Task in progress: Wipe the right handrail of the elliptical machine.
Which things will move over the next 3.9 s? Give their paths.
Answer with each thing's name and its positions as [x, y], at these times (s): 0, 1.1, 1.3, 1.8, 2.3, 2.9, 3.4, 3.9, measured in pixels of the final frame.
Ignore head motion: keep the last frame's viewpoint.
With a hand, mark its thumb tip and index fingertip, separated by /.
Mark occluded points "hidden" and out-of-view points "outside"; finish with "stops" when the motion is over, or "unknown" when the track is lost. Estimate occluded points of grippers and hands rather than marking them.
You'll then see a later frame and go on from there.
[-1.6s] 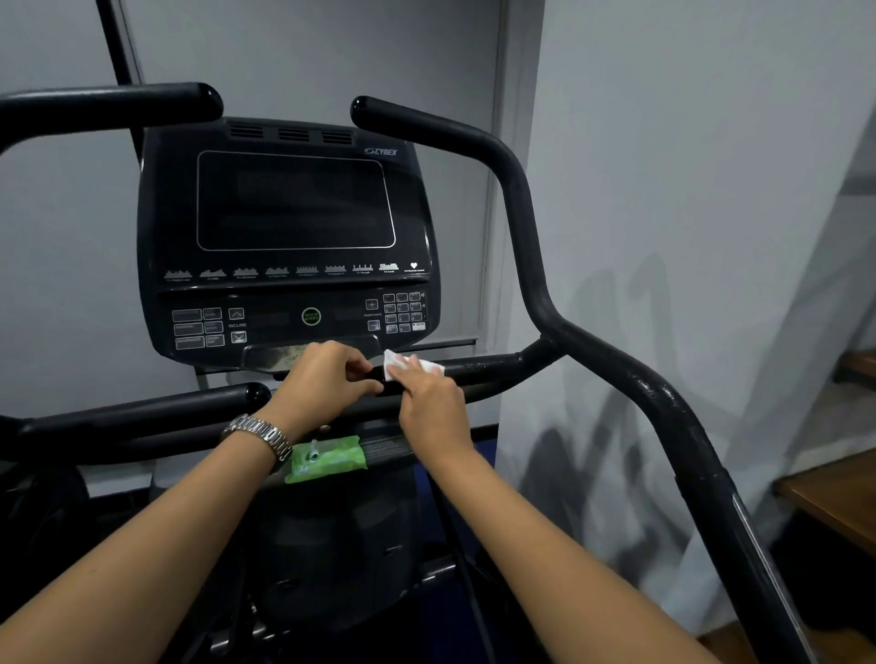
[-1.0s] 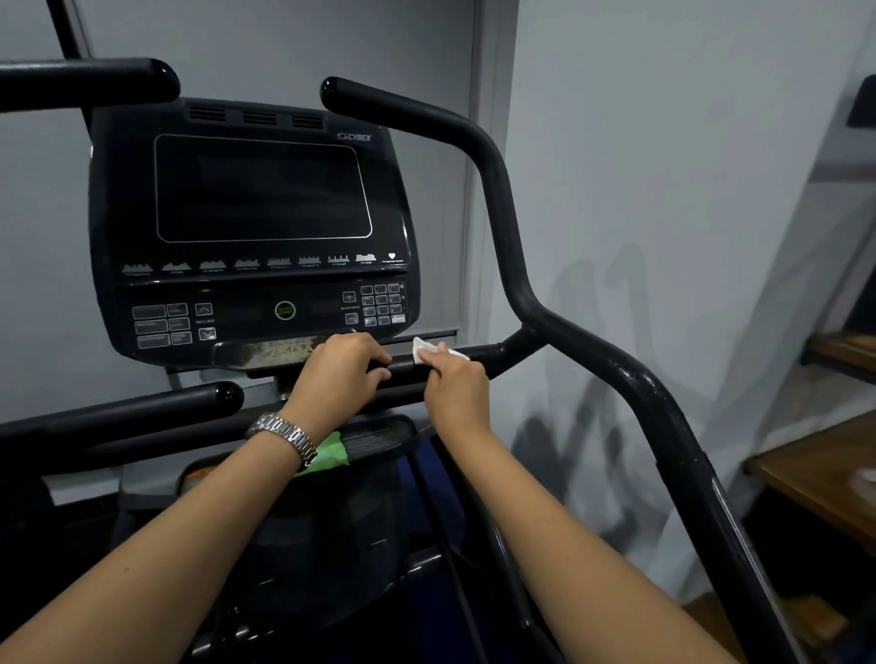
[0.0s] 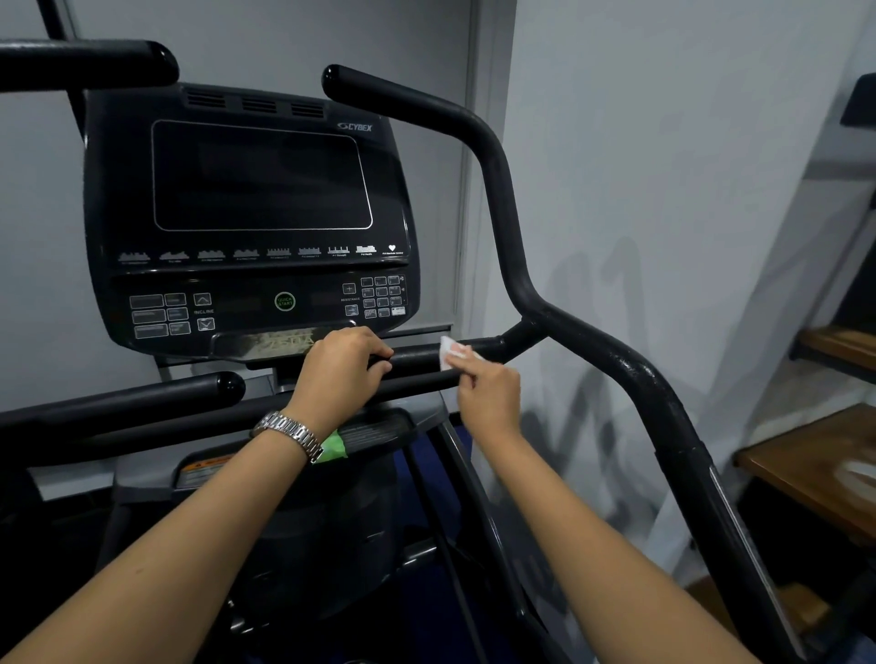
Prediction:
white cleaning wipe: [453, 352] [464, 336] [437, 342] [414, 346] [454, 339] [523, 331] [543, 339] [550, 326]
left hand: [387, 359]/[389, 349] [391, 357]/[393, 348] [389, 358]/[391, 350] [353, 322]/[371, 320] [365, 339]/[379, 335] [381, 364]/[385, 361] [380, 361]/[377, 370] [388, 354]/[383, 364]
right hand: [474, 376]/[451, 354] [477, 363]/[461, 343] [447, 367]/[432, 344] [427, 372]/[408, 349] [470, 362]/[454, 343] [540, 325]/[530, 327] [560, 332]/[543, 342] [567, 313]/[547, 329]

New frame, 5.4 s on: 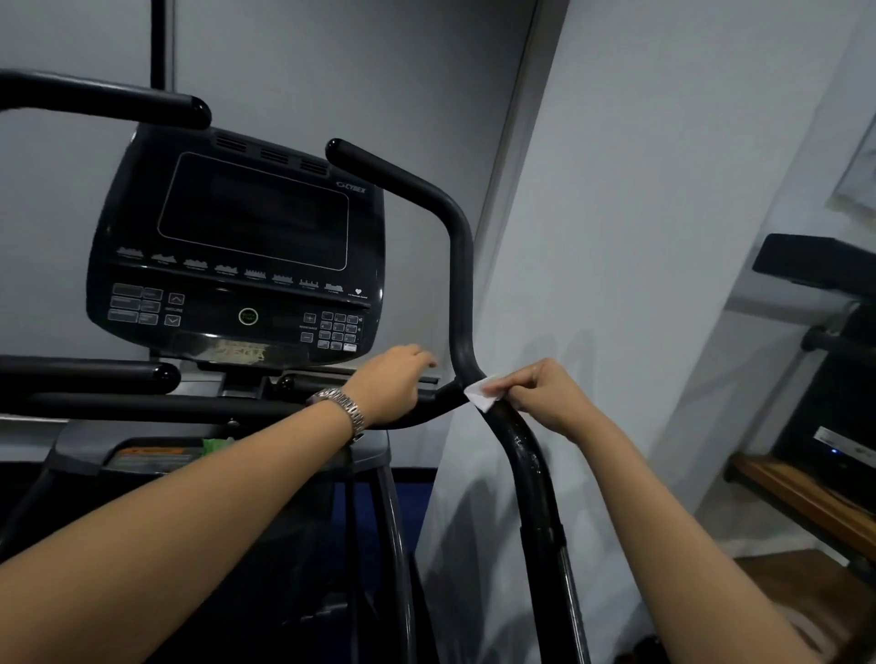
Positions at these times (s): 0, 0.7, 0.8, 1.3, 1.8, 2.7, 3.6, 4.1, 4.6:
white cleaning wipe: [482, 393] [501, 407] [494, 402] [516, 411] [515, 429] [515, 438] [537, 488] [539, 489] [555, 516]
left hand: [410, 373]/[434, 359] [457, 382]/[488, 371] [457, 386]/[488, 374] [457, 386]/[486, 376] [459, 385]/[486, 371] [463, 392]/[485, 372] stops
right hand: [521, 398]/[485, 394] [528, 403]/[506, 415] [508, 401]/[516, 434] [538, 403]/[525, 432] [542, 403]/[518, 432] [517, 437]/[500, 456] [568, 469]/[591, 541] [569, 480]/[569, 543] [595, 520]/[585, 588]

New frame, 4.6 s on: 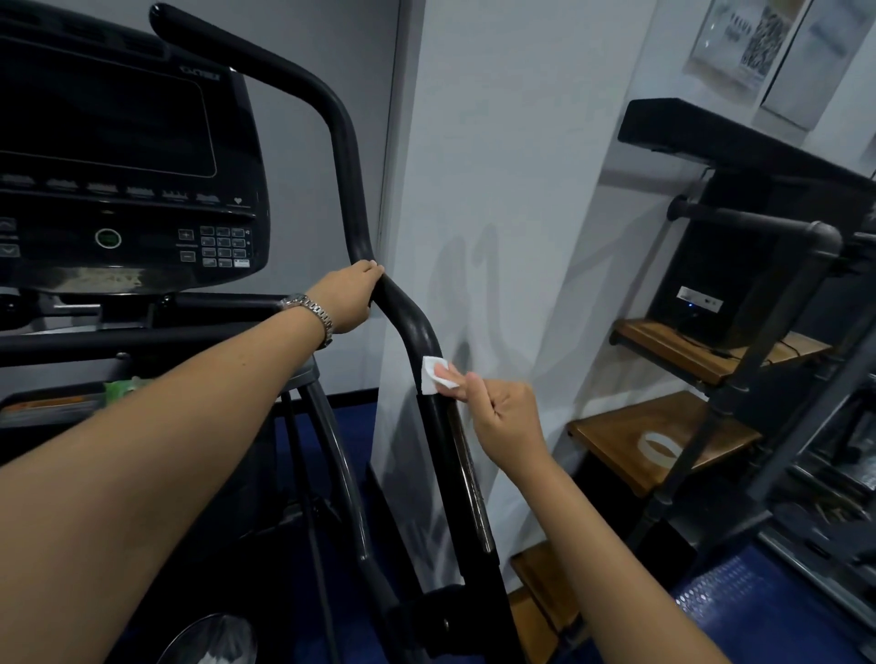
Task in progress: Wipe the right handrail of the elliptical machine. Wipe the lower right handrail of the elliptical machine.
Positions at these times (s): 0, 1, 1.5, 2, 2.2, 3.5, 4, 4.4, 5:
white cleaning wipe: [437, 375] [434, 378] [455, 331] [474, 375] [449, 371] [456, 446] [457, 416] [469, 423] [476, 444]
left hand: [363, 294]/[379, 264] [356, 292]/[375, 262] [406, 295]/[423, 285] [474, 354]/[476, 352] [431, 340]/[445, 335] [455, 452]/[450, 444] [455, 423]/[453, 410] [467, 434]/[459, 433] [456, 441]/[462, 443]
right hand: [466, 370]/[467, 428] [447, 345]/[437, 384] [467, 334]/[461, 326] [482, 389]/[501, 364] [499, 445]/[515, 413] [483, 551]/[485, 527] stops

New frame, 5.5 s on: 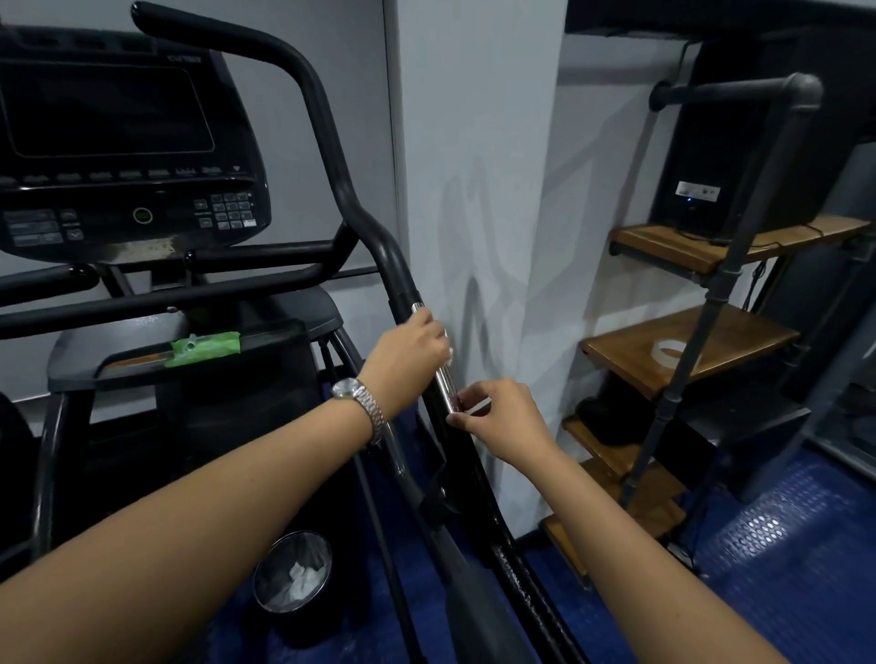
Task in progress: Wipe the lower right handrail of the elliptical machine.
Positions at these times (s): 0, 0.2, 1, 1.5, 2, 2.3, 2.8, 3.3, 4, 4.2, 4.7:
white cleaning wipe: [448, 350] [457, 374] [440, 370] [445, 401] [445, 390] [461, 407] [452, 414] [459, 440] [477, 488] [471, 475] [466, 463]
left hand: [434, 363]/[435, 360] [435, 393]/[441, 387] [441, 378]/[430, 378] [445, 407]/[438, 407] [446, 395]/[435, 396] [462, 415]/[451, 415] [412, 400]/[425, 389] [424, 352]/[420, 323] [463, 360]/[456, 319] [463, 355]/[445, 320] [448, 354]/[434, 354]
right hand: [446, 417]/[456, 402] [449, 419]/[458, 408] [449, 418]/[454, 405] [448, 419]/[451, 407] [504, 415]/[490, 394] [519, 415]/[502, 398] [442, 422]/[442, 410] [449, 431]/[455, 427] [472, 492]/[472, 488] [464, 475]/[465, 469] [463, 474]/[459, 467]

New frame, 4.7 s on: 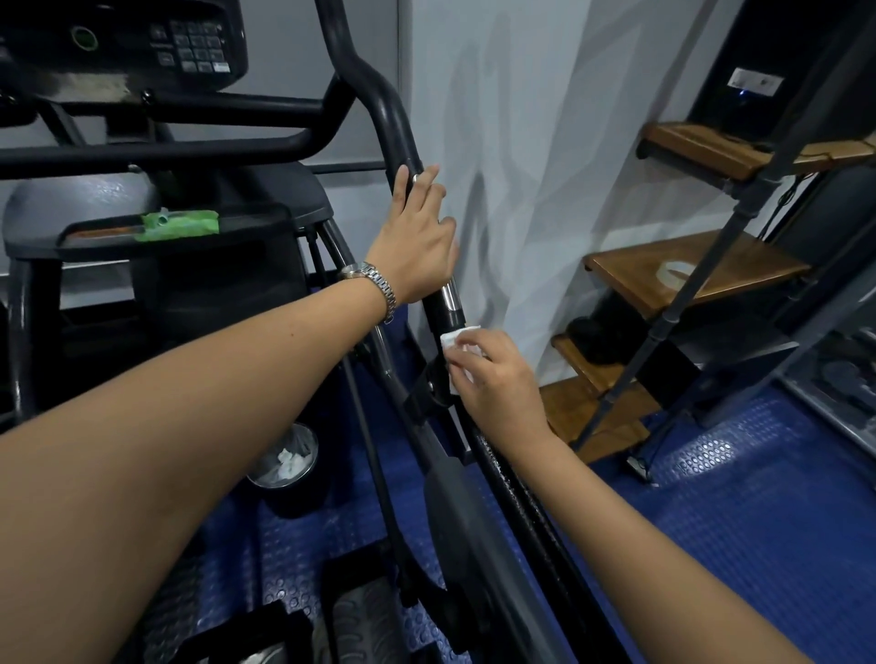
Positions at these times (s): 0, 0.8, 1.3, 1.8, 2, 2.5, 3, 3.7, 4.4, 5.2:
white cleaning wipe: [458, 353] [475, 377] [518, 361] [482, 371] [476, 354] [471, 380] [485, 394] [485, 411] [488, 418] [471, 431]
left hand: [449, 237]/[432, 238] [447, 237]/[432, 238] [450, 238]/[436, 240] [448, 238]/[436, 241] [448, 238]/[436, 240] [448, 239]/[438, 241] [447, 239]/[438, 240] [456, 252]/[443, 247] [478, 333]/[466, 327] [478, 336]/[454, 336]
right hand: [454, 364]/[451, 356] [472, 384]/[467, 371] [522, 342]/[522, 337] [468, 383]/[480, 362] [462, 358]/[477, 343] [453, 390]/[467, 374] [482, 399]/[487, 389] [485, 417]/[490, 408] [490, 424]/[492, 415] [465, 430]/[467, 417]

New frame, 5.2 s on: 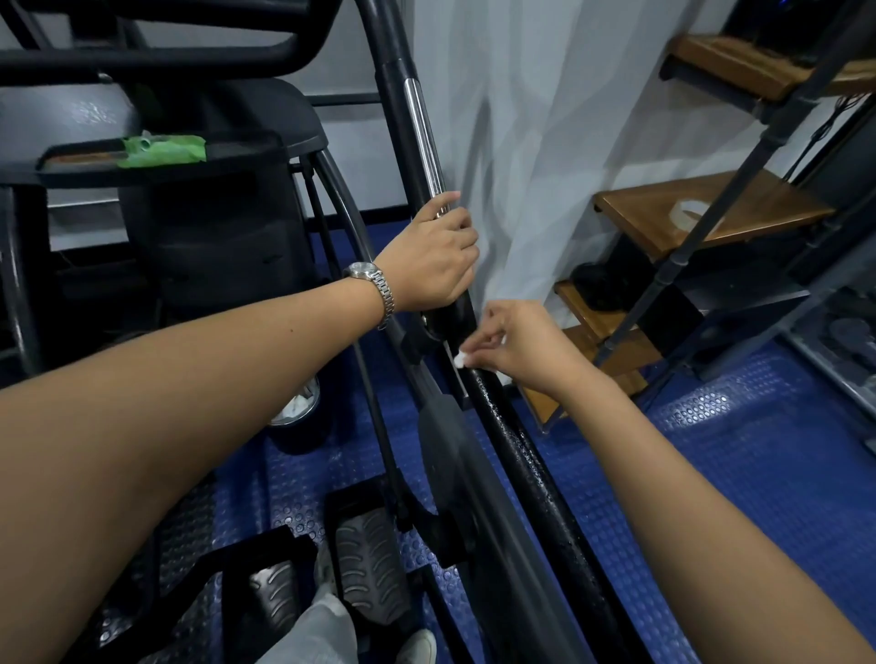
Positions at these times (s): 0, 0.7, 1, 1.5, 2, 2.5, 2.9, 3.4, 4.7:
white cleaning wipe: [461, 360] [449, 355] [457, 382] [462, 363] [472, 388] [493, 423] [538, 349] [510, 399] [500, 415]
left hand: [473, 263]/[448, 265] [473, 259]/[445, 265] [472, 261]/[445, 264] [472, 261]/[443, 267] [469, 261]/[444, 263] [467, 267]/[445, 267] [480, 301]/[457, 292] [486, 320]/[462, 311] [488, 320]/[462, 308]
right hand: [456, 358]/[459, 346] [443, 345]/[442, 338] [455, 366]/[451, 365] [459, 364]/[461, 353] [465, 391]/[473, 378] [494, 425]/[491, 412] [531, 340]/[523, 331] [508, 407]/[515, 406] [499, 434]/[494, 425]

